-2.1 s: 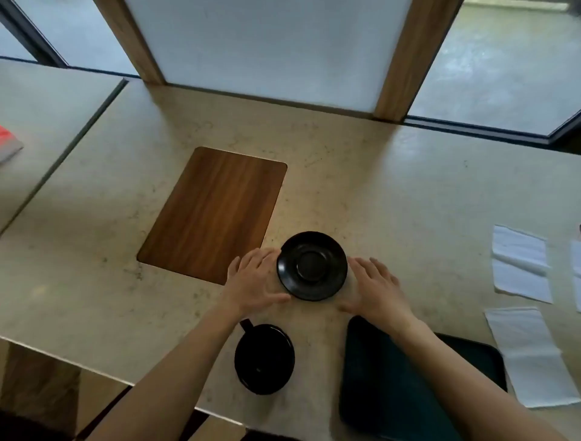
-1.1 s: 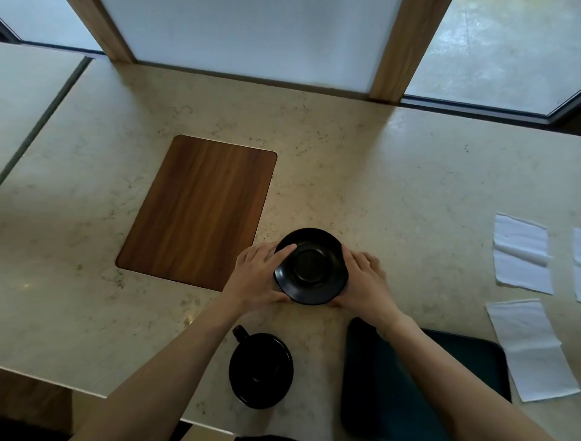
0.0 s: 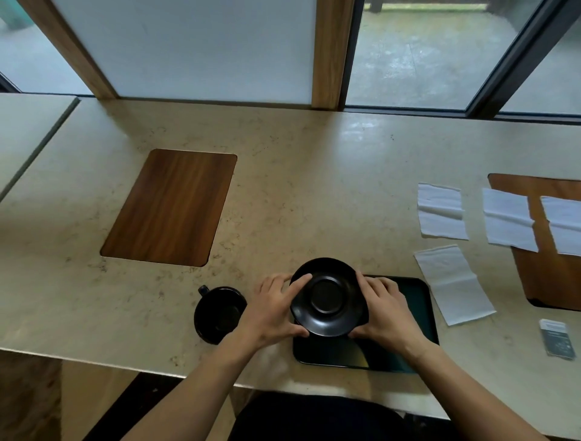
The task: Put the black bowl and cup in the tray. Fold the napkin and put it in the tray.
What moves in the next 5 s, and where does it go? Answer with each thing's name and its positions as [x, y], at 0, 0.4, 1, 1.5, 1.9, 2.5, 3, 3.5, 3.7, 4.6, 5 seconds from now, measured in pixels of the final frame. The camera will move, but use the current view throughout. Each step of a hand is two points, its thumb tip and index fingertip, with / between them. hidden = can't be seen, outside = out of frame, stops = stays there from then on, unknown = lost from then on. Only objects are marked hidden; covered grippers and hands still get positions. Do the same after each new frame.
black saucer-like bowl: [327, 296] [328, 311] [328, 312] [331, 321] stops
black cup with handle: [220, 315] [220, 315] [220, 315] [220, 315] [221, 315] [236, 311] [312, 294] [328, 306] stops
left hand: [308, 333]/[307, 274] [310, 347]/[308, 285] [299, 342]/[295, 282] [196, 292]/[205, 272] [200, 303]/[208, 287] [206, 309]/[208, 300] [281, 294]/[282, 285] [296, 304]/[297, 295] [299, 305]/[300, 295] [327, 287]/[319, 272] [427, 282]/[415, 271]
right hand: [347, 334]/[358, 269] [347, 345]/[359, 282] [339, 348]/[357, 283] [238, 358]/[252, 294] [218, 354]/[237, 291] [237, 343]/[247, 281] [323, 326]/[326, 263] [340, 337]/[339, 272] [342, 336]/[343, 273] [390, 322]/[396, 275] [494, 300]/[493, 279]

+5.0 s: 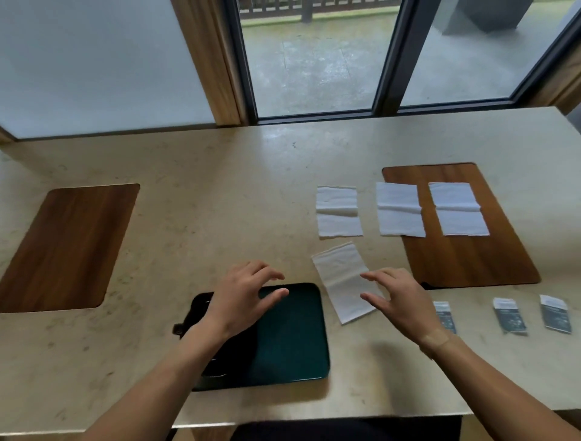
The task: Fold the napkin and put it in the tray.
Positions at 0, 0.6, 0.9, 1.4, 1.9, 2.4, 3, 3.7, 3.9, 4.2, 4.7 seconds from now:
white paper napkin: [348, 280] [348, 280] [349, 280] [349, 277] [324, 258] [289, 249] [288, 252] [295, 257] stops
white paper napkin: [338, 212] [338, 212] [338, 212] [338, 212] [338, 212] [338, 212] [338, 212] [338, 212] [341, 211] [340, 212] [323, 215]
left hand: [292, 290]/[286, 280] [340, 287]/[333, 273] [339, 286]/[330, 278] [332, 275]/[330, 275] [308, 237]/[305, 237] [273, 243]/[266, 228] [272, 248]/[266, 232] [319, 215]/[317, 206] [323, 210]/[320, 206] [319, 207]/[319, 207] [300, 199]/[301, 202]
right hand: [367, 294]/[366, 273] [366, 282]/[362, 261] [362, 278]/[360, 265] [361, 266]/[363, 265] [341, 252]/[344, 249] [302, 240]/[307, 234] [300, 246]/[307, 226] [352, 217]/[357, 203] [353, 215]/[357, 207] [353, 212]/[357, 211] [337, 216]/[341, 215]

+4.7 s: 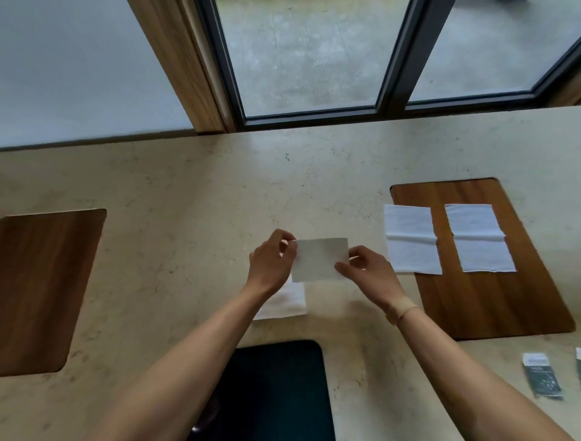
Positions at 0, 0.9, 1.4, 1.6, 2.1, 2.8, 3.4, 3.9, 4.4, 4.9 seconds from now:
white paper napkin: [320, 259] [277, 297] [278, 296] [277, 297] [273, 295] stops
white paper napkin: [411, 238] [411, 238] [411, 238] [411, 238] [411, 238] [411, 238] [411, 238] [411, 238] [412, 247] [382, 279]
left hand: [292, 240]/[294, 243] [254, 296]/[253, 280] [256, 301]/[251, 277] [255, 300]/[248, 275] [251, 299]/[245, 274] [343, 272]/[340, 257] [388, 242]/[384, 231] [389, 233]/[387, 232] [389, 232]/[389, 233] [357, 269]/[349, 264]
right hand: [337, 261]/[342, 259] [291, 302]/[298, 278] [293, 300]/[301, 271] [292, 300]/[302, 271] [298, 298]/[312, 268] [397, 288]/[409, 266] [433, 252]/[441, 238] [426, 244]/[432, 240] [431, 246]/[434, 244] [395, 285]/[394, 277]

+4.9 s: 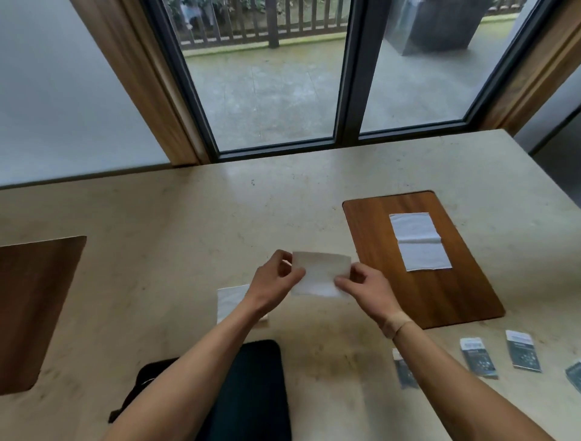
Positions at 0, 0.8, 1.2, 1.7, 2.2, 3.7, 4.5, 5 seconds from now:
white paper napkin: [320, 274] [240, 288] [240, 301] [240, 304] [240, 304] [245, 308] stops
left hand: [300, 267]/[294, 264] [218, 293]/[215, 285] [221, 303]/[216, 292] [222, 307]/[216, 297] [220, 308]/[215, 299] [385, 254]/[379, 241] [407, 241]/[401, 236] [404, 231]/[402, 233]
right hand: [334, 279]/[334, 273] [260, 283]/[263, 279] [257, 295]/[261, 287] [257, 297]/[263, 288] [257, 298]/[268, 281] [436, 263]/[444, 250] [434, 251]/[438, 237] [438, 241]/[441, 240]

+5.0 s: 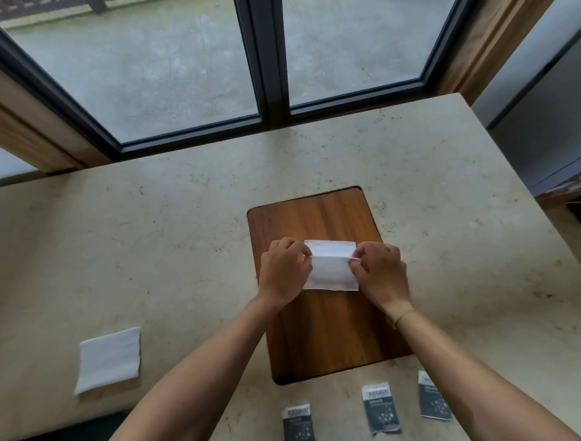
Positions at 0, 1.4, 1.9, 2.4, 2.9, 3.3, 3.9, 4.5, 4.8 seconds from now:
white paper napkin: [330, 265] [144, 331] [105, 351] [124, 354] [129, 352] [132, 351] [137, 350] [142, 349] [142, 350]
left hand: [307, 253]/[307, 255] [95, 333]/[98, 332] [63, 356]/[63, 349] [79, 365]/[84, 340] [82, 361]/[82, 333] [82, 358]/[82, 333] [87, 350]/[87, 329] [93, 349]/[88, 340] [90, 351]/[91, 333]
right hand: [351, 261]/[355, 259] [146, 331]/[156, 322] [103, 346]/[107, 336] [119, 348]/[127, 330] [122, 345]/[133, 324] [127, 348]/[137, 325] [123, 345]/[140, 314] [128, 339]/[134, 330] [128, 341]/[130, 326]

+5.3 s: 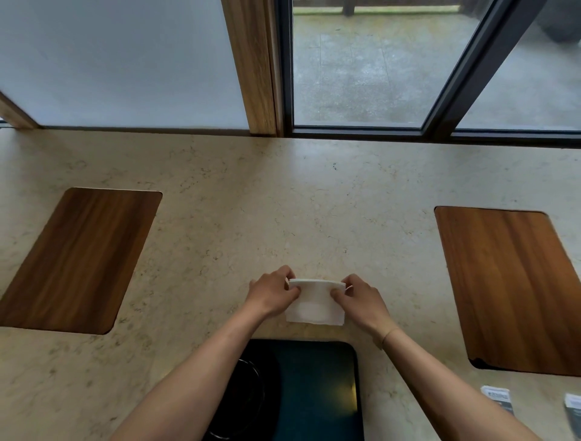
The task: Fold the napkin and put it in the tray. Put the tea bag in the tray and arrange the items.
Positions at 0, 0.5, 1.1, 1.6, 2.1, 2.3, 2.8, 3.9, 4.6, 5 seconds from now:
white paper napkin: [316, 302] [317, 327] [319, 375] [318, 378] [321, 376] [325, 380] stops
grey and white tea bag: [498, 398] [498, 398] [498, 398] [498, 398] [498, 398] [498, 398] [498, 398] [498, 398] [498, 398] [501, 416]
grey and white tea bag: [574, 413] [574, 413] [574, 413] [574, 413] [574, 413] [574, 413] [574, 413] [574, 413] [574, 413] outside
left hand: [299, 286]/[294, 280] [300, 312]/[293, 298] [297, 353]/[296, 340] [294, 349]/[297, 333] [300, 351]/[295, 334] [310, 346]/[304, 325] [380, 361]/[373, 333] [518, 411]/[505, 379] [519, 418]/[502, 381] [508, 405]/[505, 391]
right hand: [332, 288]/[338, 287] [339, 318]/[345, 305] [340, 367]/[342, 341] [335, 365]/[343, 331] [337, 361]/[346, 326] [341, 358]/[353, 325] [410, 372]/[420, 345] outside [580, 421]/[577, 388] outside

